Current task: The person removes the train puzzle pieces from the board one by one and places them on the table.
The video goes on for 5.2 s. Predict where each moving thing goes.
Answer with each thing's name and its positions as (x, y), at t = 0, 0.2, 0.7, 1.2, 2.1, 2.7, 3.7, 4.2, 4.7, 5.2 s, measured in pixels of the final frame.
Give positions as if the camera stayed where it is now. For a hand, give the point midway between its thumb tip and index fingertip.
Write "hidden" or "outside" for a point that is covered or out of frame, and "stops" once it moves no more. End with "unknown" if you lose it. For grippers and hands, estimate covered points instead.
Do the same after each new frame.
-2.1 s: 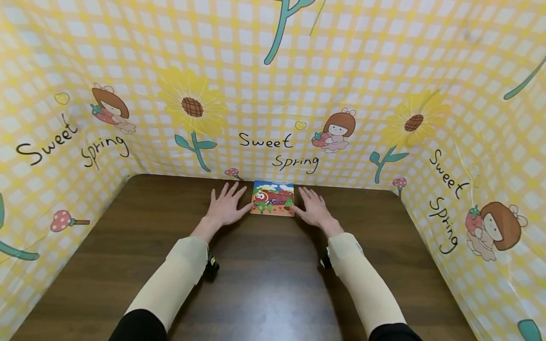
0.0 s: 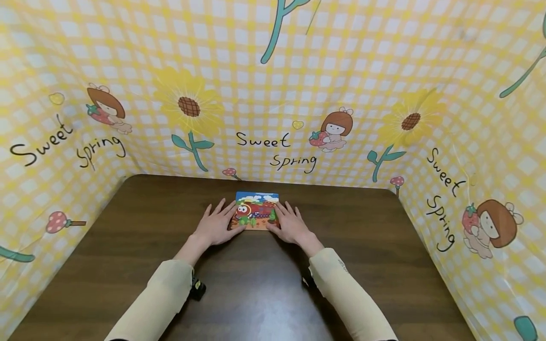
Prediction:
train puzzle board: (256, 211) (255, 213) (249, 218) (243, 225) (241, 227) stops
red and white puzzle piece: (270, 202) (269, 203) (263, 208) (259, 213) (257, 215) stops
blue sky and cloud puzzle piece: (258, 200) (256, 201) (251, 206) (245, 211) (243, 213) stops
blue and yellow corner puzzle piece: (243, 201) (242, 202) (236, 207) (230, 213) stops
left hand: (234, 214) (232, 216) (226, 222) (221, 228) (222, 229) (227, 225) stops
right hand: (261, 214) (260, 216) (256, 222) (252, 228) unknown

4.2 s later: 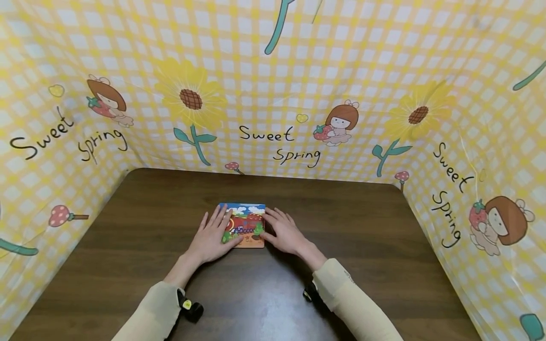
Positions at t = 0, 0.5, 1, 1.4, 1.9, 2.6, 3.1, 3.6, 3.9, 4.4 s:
right hand: (252, 222) (251, 214) (248, 212) stops

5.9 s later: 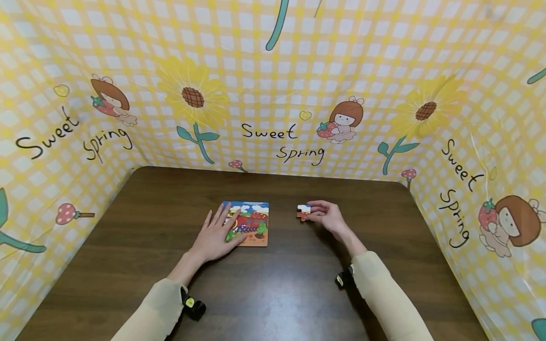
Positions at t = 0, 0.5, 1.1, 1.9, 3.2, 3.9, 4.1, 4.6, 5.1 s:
red and white puzzle piece: (304, 211) (314, 212) stops
right hand: (298, 209) (309, 210) (309, 212) (311, 213) (303, 197) (281, 197) (273, 198) (257, 203) (247, 206)

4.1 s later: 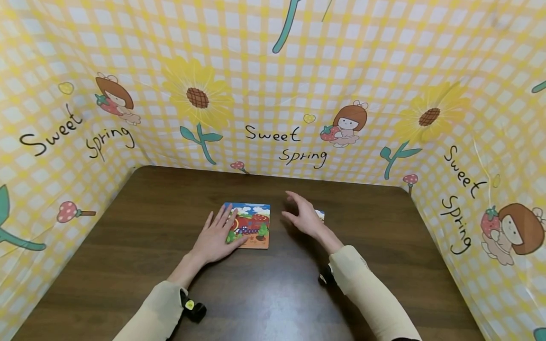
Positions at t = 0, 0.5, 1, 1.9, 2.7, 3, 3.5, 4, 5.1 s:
blue sky and cloud puzzle piece: (247, 211) (247, 211) (247, 211) (247, 210) (246, 209) (246, 209) (246, 208) (246, 208) (277, 209)
right hand: (275, 200) (258, 204) (249, 208) (242, 210) (241, 209) (241, 209) (240, 207) (240, 207) (272, 208)

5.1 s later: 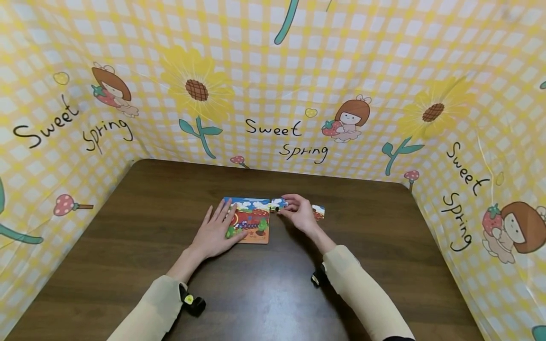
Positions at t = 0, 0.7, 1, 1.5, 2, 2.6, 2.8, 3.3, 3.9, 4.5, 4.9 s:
blue sky and cloud puzzle piece: (277, 205) (296, 206) stops
right hand: (272, 204) (291, 207) (293, 208) (294, 208) (294, 209) (295, 209) (295, 209) (292, 201) (290, 197) (263, 195) (242, 204)

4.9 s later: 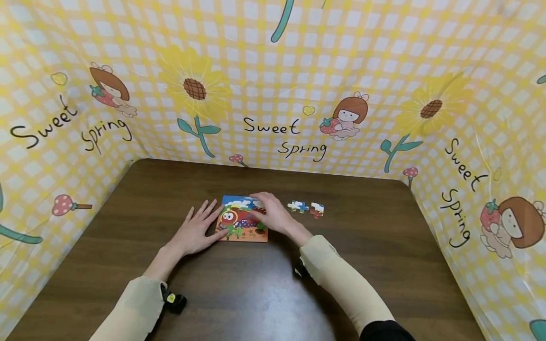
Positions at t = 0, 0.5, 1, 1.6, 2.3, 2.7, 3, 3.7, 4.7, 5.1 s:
blue and yellow corner puzzle piece: (231, 204) (231, 204) (231, 204) (232, 204) (232, 204) (232, 204) (234, 202) (238, 201) (269, 194) (279, 197)
right hand: (241, 202) (232, 204) (229, 203) (228, 202) (228, 201) (229, 200) (231, 199) (234, 198) (263, 193) (272, 196)

